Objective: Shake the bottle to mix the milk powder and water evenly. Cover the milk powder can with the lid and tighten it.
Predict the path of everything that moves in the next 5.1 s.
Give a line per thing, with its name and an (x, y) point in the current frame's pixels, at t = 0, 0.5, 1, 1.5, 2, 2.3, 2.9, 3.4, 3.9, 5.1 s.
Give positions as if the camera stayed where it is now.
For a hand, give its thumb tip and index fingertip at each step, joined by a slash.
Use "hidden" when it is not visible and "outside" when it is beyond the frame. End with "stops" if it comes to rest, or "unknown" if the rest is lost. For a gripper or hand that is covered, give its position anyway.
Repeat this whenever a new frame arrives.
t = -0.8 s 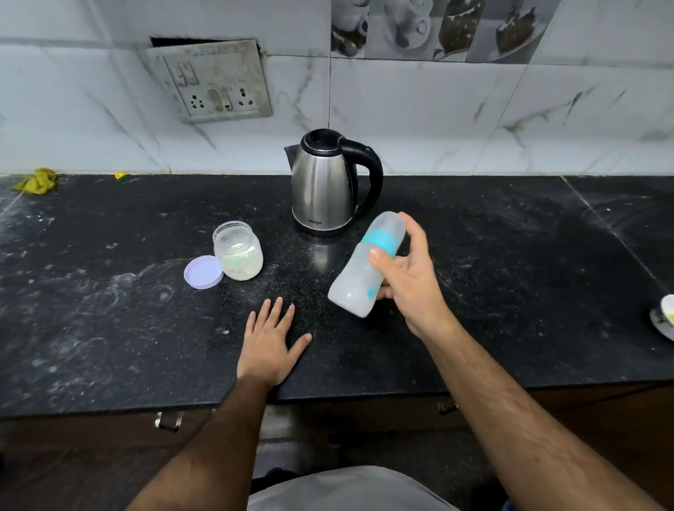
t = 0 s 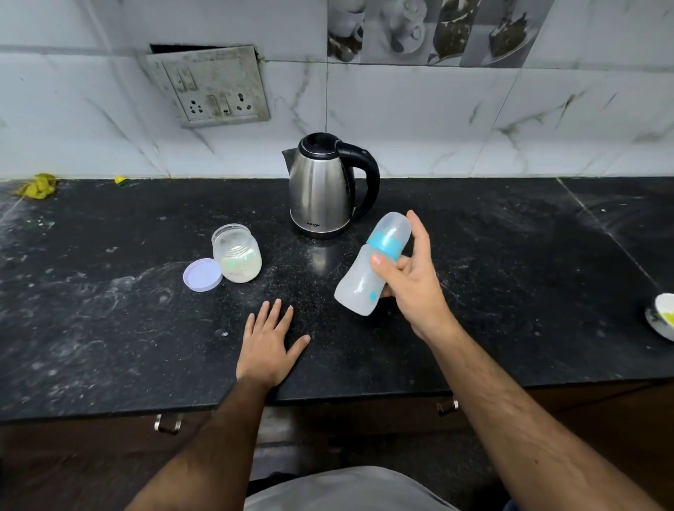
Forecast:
baby bottle with blue collar: (373, 263) (371, 271) (351, 278) (350, 258) (349, 230) stops
clear milk powder jar: (237, 254) (237, 254) (237, 254) (237, 254) (237, 254) (237, 254) (237, 254) (237, 254) (238, 253) (265, 244)
lavender jar lid: (202, 275) (202, 275) (202, 275) (202, 275) (202, 275) (202, 275) (202, 275) (202, 275) (207, 272) (245, 207)
left hand: (307, 333)/(288, 304) (300, 322)/(285, 303) (321, 284)/(323, 275) (334, 266)/(341, 255) (337, 243)/(342, 229) (338, 246)/(342, 229) (306, 278)/(308, 266) (200, 281)/(199, 275) (218, 290)/(206, 248) (246, 207)/(233, 192)
right hand: (373, 256)/(409, 214) (366, 278)/(370, 258) (347, 286)/(349, 269) (347, 270)/(350, 250) (349, 245)/(348, 221) (351, 245)/(350, 221) (344, 266)/(353, 255) (252, 278)/(269, 251) (226, 280)/(259, 236) (252, 257)/(278, 230)

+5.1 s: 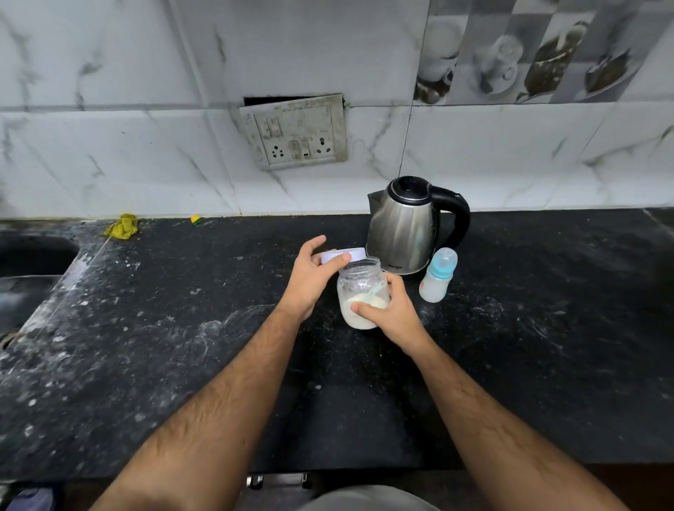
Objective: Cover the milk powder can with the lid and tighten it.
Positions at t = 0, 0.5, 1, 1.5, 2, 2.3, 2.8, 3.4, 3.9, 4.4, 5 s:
clear milk powder jar: (362, 294) (360, 294) (358, 300) (360, 296) (363, 292) (362, 285) (372, 274) (362, 278) (367, 299) (378, 291) (379, 283)
lavender jar lid: (342, 256) (354, 260) (352, 266) (359, 261) (358, 257) (360, 246) (372, 230) (361, 241) (368, 269) (380, 271) (380, 265)
left hand: (349, 259)/(328, 240) (360, 269)/(337, 238) (360, 273)/(341, 238) (345, 259)/(333, 238) (362, 263)/(341, 233) (387, 249)/(355, 217) (394, 232)/(379, 209) (367, 220)/(347, 205) (348, 289)/(356, 287) (365, 291)/(363, 275) (365, 285)/(363, 270)
right hand: (352, 309)/(374, 279) (346, 307)/(368, 273) (345, 310)/(365, 276) (350, 306)/(364, 279) (352, 303)/(369, 273) (341, 307)/(369, 260) (357, 294)/(378, 251) (348, 304)/(374, 255) (359, 313)/(370, 281) (383, 313)/(392, 278) (384, 303)/(393, 269)

